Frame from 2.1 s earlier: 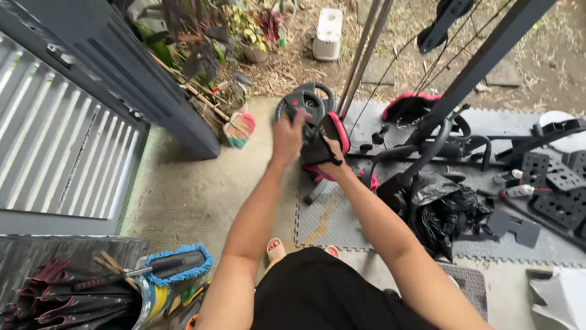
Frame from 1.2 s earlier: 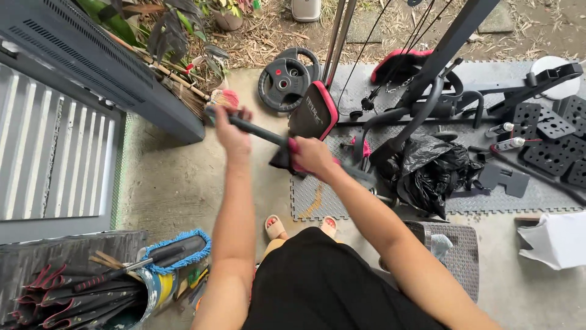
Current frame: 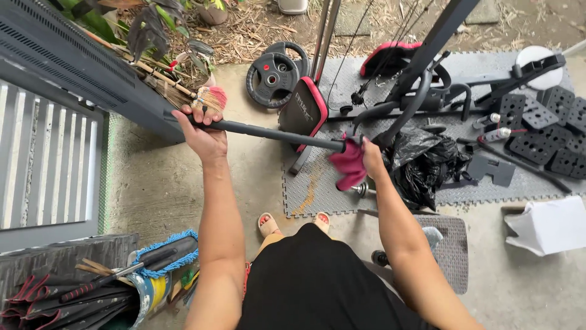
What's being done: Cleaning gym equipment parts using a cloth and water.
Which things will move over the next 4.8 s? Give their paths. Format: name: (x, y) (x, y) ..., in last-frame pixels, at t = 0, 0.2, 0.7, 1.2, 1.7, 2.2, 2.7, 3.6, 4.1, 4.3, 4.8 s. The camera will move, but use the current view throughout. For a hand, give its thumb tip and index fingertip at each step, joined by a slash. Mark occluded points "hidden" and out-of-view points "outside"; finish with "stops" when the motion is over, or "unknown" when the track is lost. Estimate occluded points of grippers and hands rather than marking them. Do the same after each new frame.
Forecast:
black metal rod with holes: (270, 134) (278, 137) (292, 129) (299, 119) (305, 125) (316, 113) (328, 114) (346, 118) (352, 125) (353, 122) (391, 115)
pink and gray cloth: (349, 164) (346, 158) (323, 156) (368, 180) (364, 127) (328, 107) (333, 118) (384, 138) (346, 138) (353, 122) (409, 112)
left hand: (172, 114)/(189, 114) (203, 109)/(219, 112) (263, 92)/(272, 98) (291, 95)/(289, 95) (320, 118)/(312, 113) (328, 122)/(329, 112) (335, 131)/(337, 128) (355, 127)/(359, 117) (378, 109)/(375, 100) (365, 98)/(367, 89) (324, 136)/(321, 129)
right hand: (366, 136)/(360, 141) (341, 143)/(338, 146) (319, 138)/(315, 138) (383, 155)/(378, 159) (395, 129)/(383, 115) (325, 116)/(331, 100) (339, 116)/(345, 107) (403, 148)/(392, 128) (351, 132)/(353, 121) (359, 116)/(358, 108) (439, 108)/(427, 97)

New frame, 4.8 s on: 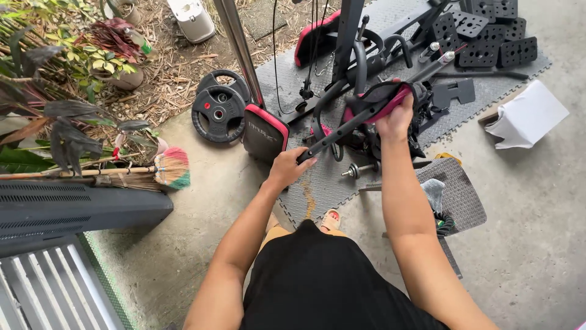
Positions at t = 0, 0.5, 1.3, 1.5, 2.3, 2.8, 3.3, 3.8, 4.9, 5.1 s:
black metal rod with holes: (368, 112) (367, 118) (349, 93) (361, 85) (375, 84) (368, 89) (389, 114) (355, 139) (325, 157) (325, 163)
pink and gray cloth: (383, 101) (367, 116) (342, 140) (348, 142) (366, 127) (343, 128) (343, 129) (407, 127) (395, 136) (398, 140)
left hand: (315, 160)/(307, 153) (314, 166)/(312, 159) (323, 158)/(310, 146) (335, 155)/(325, 141) (331, 148)/(328, 146) (339, 147)/(333, 142) (358, 160)/(349, 159) (313, 165)/(304, 173) (290, 176)/(286, 170) (291, 181)/(283, 186)
right hand: (410, 86)/(393, 80) (400, 93)/(385, 90) (353, 129)/(333, 122) (328, 143)/(326, 129) (386, 122)/(373, 113) (355, 133)/(342, 128) (360, 128)/(355, 118) (400, 96)/(397, 101) (412, 115)/(410, 117) (406, 121)/(409, 126)

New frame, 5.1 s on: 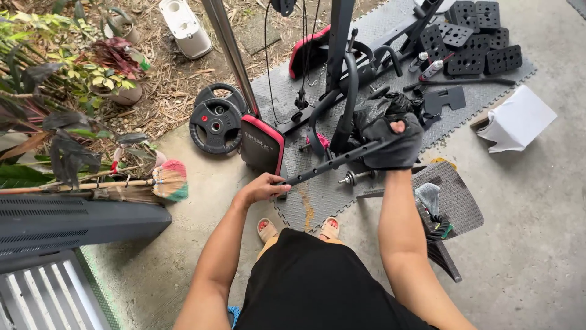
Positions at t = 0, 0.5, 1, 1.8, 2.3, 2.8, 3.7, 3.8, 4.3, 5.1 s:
black metal rod with holes: (322, 168) (331, 156) (327, 149) (325, 156) (325, 157) (328, 149) (303, 135) (289, 131) (276, 131) (304, 141)
pink and gray cloth: (392, 142) (374, 134) (362, 136) (347, 135) (358, 133) (335, 149) (320, 160) (324, 171) (346, 184) (358, 179)
left hand: (291, 187)/(283, 193) (301, 184)/(295, 173) (294, 188)/(292, 184) (297, 185)/(299, 195) (295, 184)/(298, 197) (299, 183)/(303, 194) (299, 112)/(304, 113) (281, 100)/(288, 99) (245, 95)/(250, 102) (291, 118)/(292, 122)
right hand: (398, 124)/(401, 128) (402, 117)/(387, 109) (398, 111)/(366, 107) (378, 111)/(346, 122) (374, 103)/(357, 112) (319, 137)/(320, 135) (301, 160)/(304, 155) (303, 166)/(308, 160) (329, 179)/(325, 174) (343, 168)/(344, 166)

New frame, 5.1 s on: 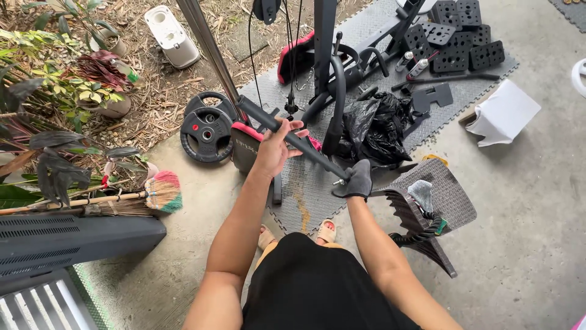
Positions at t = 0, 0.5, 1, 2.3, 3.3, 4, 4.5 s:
black metal rod with holes: (300, 145) (292, 152) (303, 160) (293, 160) (309, 173) (274, 156) (278, 162)
pink and gray cloth: (355, 180) (357, 166) (325, 156) (354, 171) (315, 162) (327, 172) (323, 172)
left hand: (286, 123)/(288, 127) (295, 134)/(297, 137) (316, 167)/(316, 161) (303, 163)/(297, 162) (314, 174)/(314, 168) (279, 158)/(273, 153) (279, 164)/(277, 158)
right hand: (341, 169)/(342, 167) (341, 153)/(345, 155) (319, 152)/(307, 133) (349, 168)/(348, 170) (317, 166)/(317, 160) (336, 158)/(330, 157) (328, 161)/(322, 161)

